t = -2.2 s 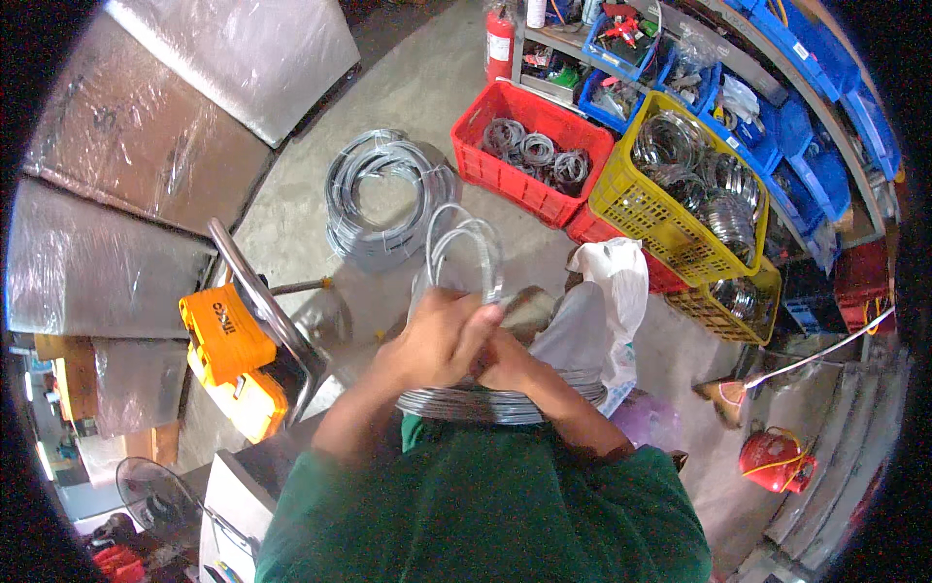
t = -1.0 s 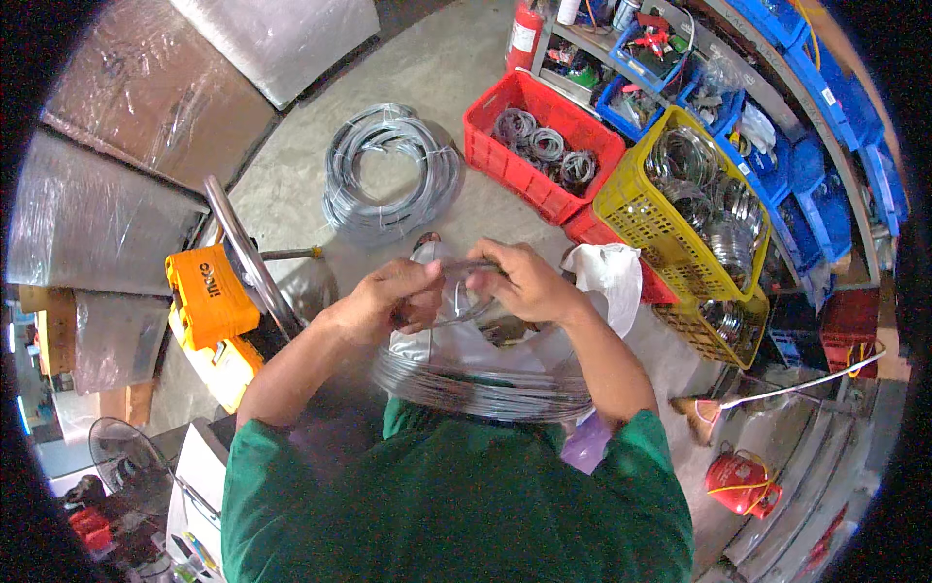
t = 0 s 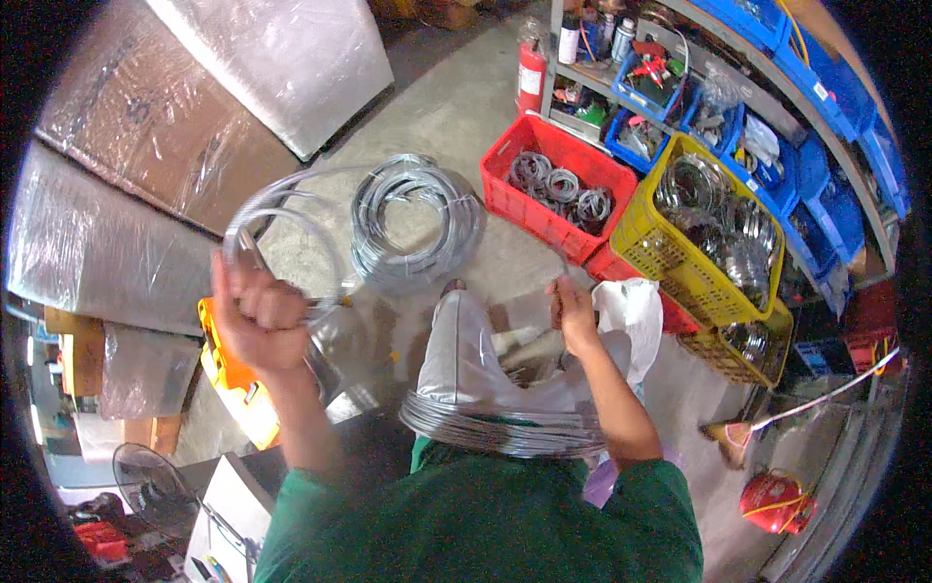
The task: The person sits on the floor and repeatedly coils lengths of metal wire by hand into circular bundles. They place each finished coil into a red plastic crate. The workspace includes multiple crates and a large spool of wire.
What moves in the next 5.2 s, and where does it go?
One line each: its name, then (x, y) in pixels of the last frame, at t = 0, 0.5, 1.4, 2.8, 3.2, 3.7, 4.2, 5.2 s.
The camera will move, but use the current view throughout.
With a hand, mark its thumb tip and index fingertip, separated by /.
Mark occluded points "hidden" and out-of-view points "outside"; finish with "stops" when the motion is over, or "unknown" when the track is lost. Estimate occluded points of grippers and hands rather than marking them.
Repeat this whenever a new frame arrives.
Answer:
small coil of silver wire: (285, 255) (475, 290) (478, 302) (364, 180) (364, 140) (483, 250) (490, 272) (503, 291)
left hand: (222, 256)/(238, 294) (405, 268)/(423, 314) (449, 296)/(455, 319) (291, 179)/(302, 227) (286, 140)/(295, 186) (416, 227)/(431, 271) (435, 247)/(449, 286) (446, 252)/(455, 287)
right hand: (559, 278)/(549, 289) (546, 242)/(544, 263) (507, 330)/(497, 333) (558, 291)/(543, 298) (518, 304)/(516, 315) (540, 251)/(525, 259) (529, 270)/(516, 281) (535, 328)/(522, 319)

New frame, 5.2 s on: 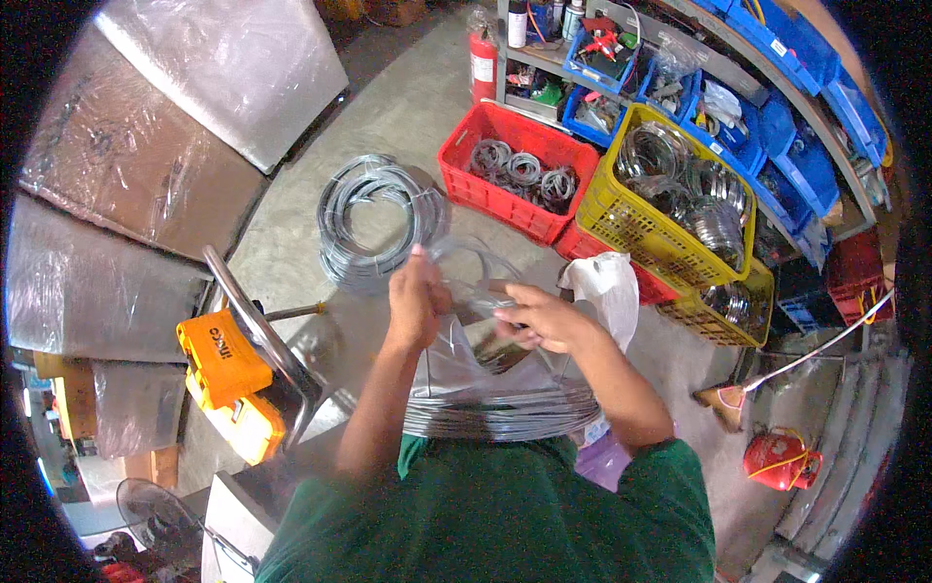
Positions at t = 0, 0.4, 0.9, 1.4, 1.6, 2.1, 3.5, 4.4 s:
small coil of silver wire: (463, 277) (329, 229) (481, 252) (454, 249) (450, 250) (426, 264) (476, 334) (473, 373)
left hand: (402, 244)/(414, 278) (272, 215)/(284, 243) (419, 237)/(447, 275) (400, 236)/(429, 266) (402, 242)/(436, 265) (407, 241)/(431, 268) (472, 310)/(468, 339) (434, 327)/(430, 373)
right hand: (501, 311)/(486, 303) (663, 310)/(658, 318) (559, 250)/(546, 250) (504, 257)/(492, 244) (495, 252)/(464, 240) (461, 322)/(462, 302) (733, 305)/(708, 311) (550, 247)/(552, 212)

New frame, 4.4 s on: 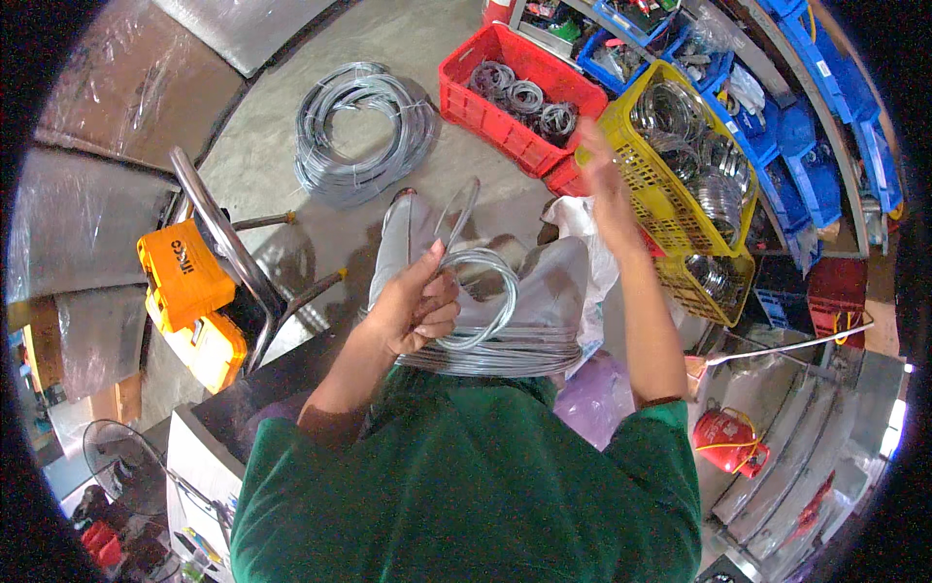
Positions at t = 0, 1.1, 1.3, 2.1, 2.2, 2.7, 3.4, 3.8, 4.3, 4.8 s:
small coil of silver wire: (472, 297) (434, 267) (443, 271) (461, 234) (452, 233) (427, 213) (454, 193) (473, 222) (440, 202) (510, 244)
left hand: (431, 240)/(422, 293) (372, 210)/(374, 262) (386, 212)/(385, 262) (442, 216)/(443, 248) (431, 204)/(435, 237) (354, 169)/(361, 226) (389, 173)/(414, 215) (456, 229)/(464, 228) (392, 183)/(422, 219) (484, 226)/(492, 259)
right hand: (572, 172)/(574, 138) (508, 178)/(503, 188) (504, 192)/(504, 195) (453, 253)/(442, 231) (462, 254)/(451, 240) (568, 212)/(577, 210) (501, 206)/(465, 193) (466, 236)/(448, 234) (516, 311)/(503, 312) (484, 315)/(488, 346)

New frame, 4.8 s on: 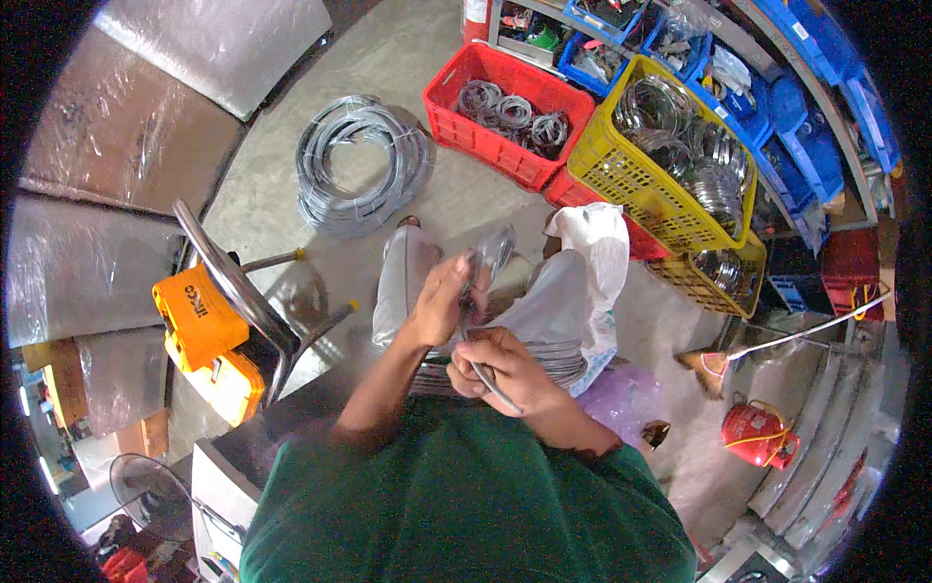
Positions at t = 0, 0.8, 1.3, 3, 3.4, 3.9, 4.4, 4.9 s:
small coil of silver wire: (485, 273) (470, 319) (467, 334) (469, 348) (473, 341) (474, 373) (480, 370) (497, 339)
left hand: (456, 258)/(474, 288) (433, 284)/(449, 320) (448, 295)/(454, 301) (446, 298)/(454, 321) (452, 297)/(460, 320) (482, 357)/(490, 344) (485, 356)/(481, 335) (489, 313)/(488, 303)
right hand: (463, 344)/(471, 373) (467, 307)/(476, 282) (464, 326)/(476, 300) (471, 320)/(460, 303) (479, 335)/(480, 322) (488, 368)/(504, 362) (497, 352)/(514, 354) (511, 327)/(500, 317)

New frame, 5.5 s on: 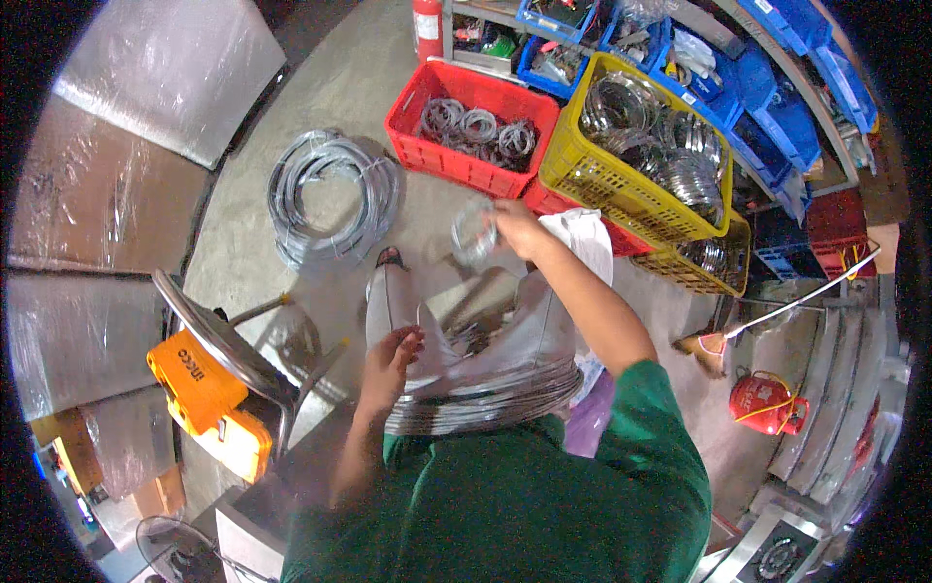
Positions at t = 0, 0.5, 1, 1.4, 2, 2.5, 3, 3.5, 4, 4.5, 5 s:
length of silver wire: hidden hidden (465, 375) (471, 356) (469, 374) (522, 351) (162, 199) (428, 266) (397, 304) (444, 319) (431, 323)
left hand: (408, 334)/(417, 331) (437, 381)/(434, 367) (435, 385)/(437, 379) (426, 374)/(426, 363) (428, 387)/(419, 373) (345, 372)/(341, 367) (180, 323)/(207, 312) (368, 299)/(359, 292) (395, 308)/(384, 302) (388, 342)/(385, 332) (411, 334)/(427, 324)
right hand: (477, 214)/(481, 212) (465, 268)/(465, 271) (494, 381)/(494, 375) (515, 357)/(519, 349) (520, 385)/(520, 364) (755, 322)/(767, 304) (662, 147)/(647, 157) (463, 483)/(442, 456) outside/(413, 560) (501, 312)/(502, 307) (455, 316)/(455, 302)

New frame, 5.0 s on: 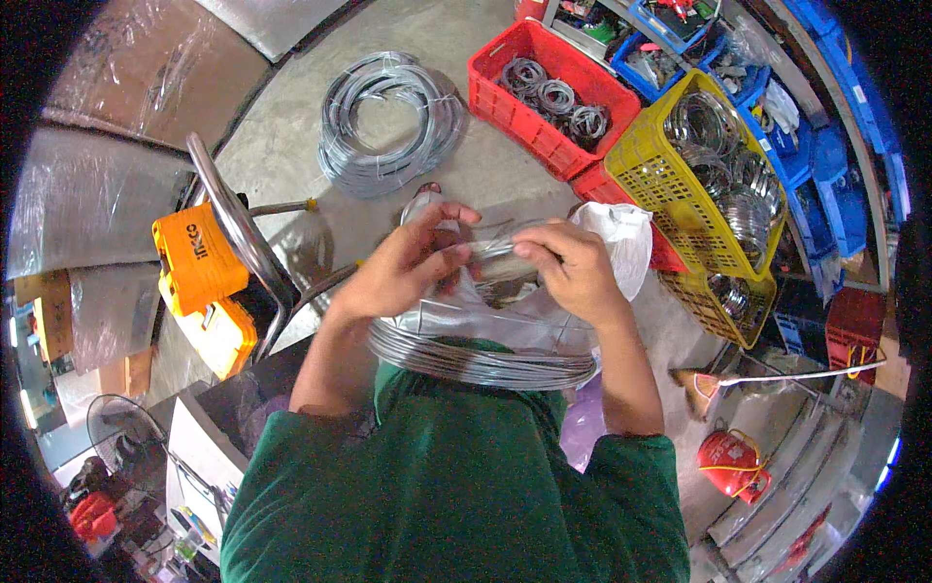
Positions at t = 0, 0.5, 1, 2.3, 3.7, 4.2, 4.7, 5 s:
length of silver wire: (492, 248) (494, 248) (495, 276) (526, 225) (463, 199) (471, 213) (453, 174) (458, 185)
left hand: (471, 251)/(487, 248) (462, 269)/(479, 291) (438, 278)/(477, 267) (446, 229)/(453, 294) (512, 248)/(487, 246) (410, 230)/(377, 310) (497, 232)/(471, 251) (507, 248)/(475, 240)
right hand: (518, 249)/(523, 236) (533, 231)/(533, 219) (517, 276)/(517, 266) (560, 207)/(546, 189) (517, 262)/(533, 250) (538, 161)/(522, 133) (450, 289)/(436, 275) (462, 295)/(456, 283)

